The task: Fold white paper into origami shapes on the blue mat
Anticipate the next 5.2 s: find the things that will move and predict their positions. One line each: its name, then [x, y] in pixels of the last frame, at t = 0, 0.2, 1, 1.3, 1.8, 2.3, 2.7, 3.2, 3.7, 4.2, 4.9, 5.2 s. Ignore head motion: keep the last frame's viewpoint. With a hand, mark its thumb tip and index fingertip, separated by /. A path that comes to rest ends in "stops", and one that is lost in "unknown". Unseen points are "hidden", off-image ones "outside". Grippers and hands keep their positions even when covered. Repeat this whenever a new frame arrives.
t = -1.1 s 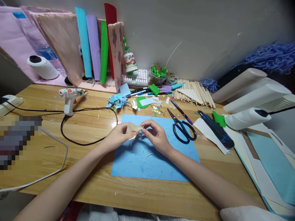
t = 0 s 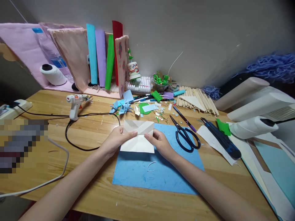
white creased origami paper: [138, 136] [140, 138] [141, 140] [140, 140] [140, 143] [137, 144] [136, 147] [135, 149] [134, 150] [134, 151] stops
left hand: [139, 133]/[139, 130] [140, 136]/[140, 129] [140, 134]/[140, 134] [138, 132]/[137, 135] [136, 130]/[137, 136] [133, 127]/[134, 135] [134, 129]/[134, 136] [132, 128]/[133, 136] [135, 130]/[133, 137] [134, 128]/[134, 136] [134, 128]/[139, 134] [136, 128]/[140, 135]
right hand: [145, 134]/[142, 134] [147, 133]/[143, 134] [143, 138]/[140, 135] [146, 134]/[142, 126] [144, 135]/[140, 125] [147, 141]/[136, 130] [147, 144]/[134, 133] [145, 146]/[134, 137] [145, 147]/[134, 138] [143, 148]/[133, 139] [144, 149]/[134, 141] [142, 151]/[133, 141]

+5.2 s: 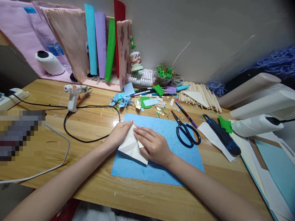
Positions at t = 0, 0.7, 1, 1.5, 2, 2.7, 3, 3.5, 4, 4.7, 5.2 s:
white creased origami paper: [133, 145] [133, 147] [134, 147] [135, 147] [136, 147] [136, 149] [137, 147] [140, 141] [143, 147] [142, 152] [145, 152]
left hand: [136, 121]/[140, 129] [138, 125]/[142, 130] [139, 126]/[140, 131] [137, 125]/[131, 134] [137, 125]/[133, 133] [133, 126]/[135, 135] [132, 125]/[135, 134] [134, 124]/[136, 126] [139, 134]/[139, 135] [143, 138]/[142, 136] [142, 134]/[140, 137]
right hand: [142, 144]/[133, 135] [138, 148]/[134, 135] [138, 148]/[133, 136] [141, 140]/[135, 134] [142, 139]/[136, 131] [141, 139]/[136, 133] [142, 138]/[137, 134] [146, 131]/[143, 130] [146, 128]/[143, 130] [142, 133]/[143, 131] [144, 131]/[145, 131]

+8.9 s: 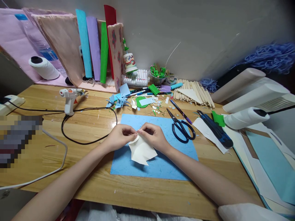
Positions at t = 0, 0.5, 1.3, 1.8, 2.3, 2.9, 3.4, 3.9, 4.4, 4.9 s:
white creased origami paper: [142, 149] [141, 149] [145, 142] [145, 141] [146, 143] [141, 142] [133, 145] [132, 140] [138, 127] [136, 129]
left hand: [139, 136]/[139, 138] [138, 137]/[139, 136] [138, 134]/[137, 134] [139, 134]/[136, 128] [139, 136]/[138, 136] [139, 133]/[137, 124] [136, 131]/[133, 126] [131, 128]/[126, 124] [133, 122]/[130, 120] [134, 127]/[130, 134]
right hand: [139, 131]/[140, 134] [140, 128]/[141, 134] [144, 125]/[144, 130] [144, 124]/[144, 129] [145, 125]/[145, 130] [144, 126]/[142, 129] [139, 131]/[139, 132] [143, 125]/[143, 128] [140, 132]/[140, 130] [136, 143]/[133, 139]

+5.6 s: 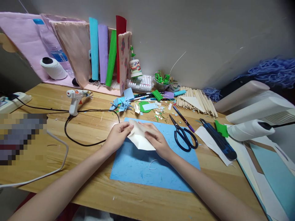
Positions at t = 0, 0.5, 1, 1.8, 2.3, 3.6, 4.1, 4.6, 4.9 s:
white creased origami paper: [141, 135] [137, 141] [135, 144] [137, 144] [138, 143] [134, 147] [132, 148] stops
left hand: [135, 126]/[134, 132] [132, 125]/[130, 134] [133, 125]/[128, 136] [137, 130]/[134, 135] [136, 129]/[133, 134] [135, 125]/[134, 132] stops
right hand: [146, 133]/[139, 124] [145, 141]/[136, 128] [143, 143]/[133, 131] [144, 142]/[135, 127] [145, 140]/[137, 125] [143, 145]/[134, 130] [141, 145]/[133, 132] [138, 147]/[132, 134] [137, 146]/[133, 136]

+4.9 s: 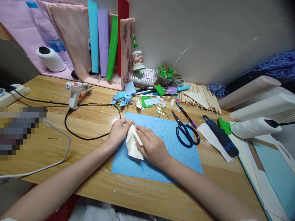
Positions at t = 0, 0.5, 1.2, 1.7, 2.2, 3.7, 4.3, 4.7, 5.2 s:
white creased origami paper: [134, 144] [133, 144] [148, 150] [148, 151] [148, 151] [146, 148] [148, 151] [144, 146] [145, 149]
left hand: [136, 120]/[134, 127] [135, 120]/[133, 125] [143, 139]/[141, 138] [144, 138]/[142, 137] [146, 138]/[142, 136] [145, 133]/[141, 136] [147, 134]/[142, 138] [145, 129]/[143, 131] [145, 131]/[143, 132]
right hand: [138, 141]/[134, 131] [140, 142]/[133, 131] [144, 134]/[148, 136] [144, 133]/[145, 131] [145, 131]/[144, 127] [146, 128]/[144, 131] stops

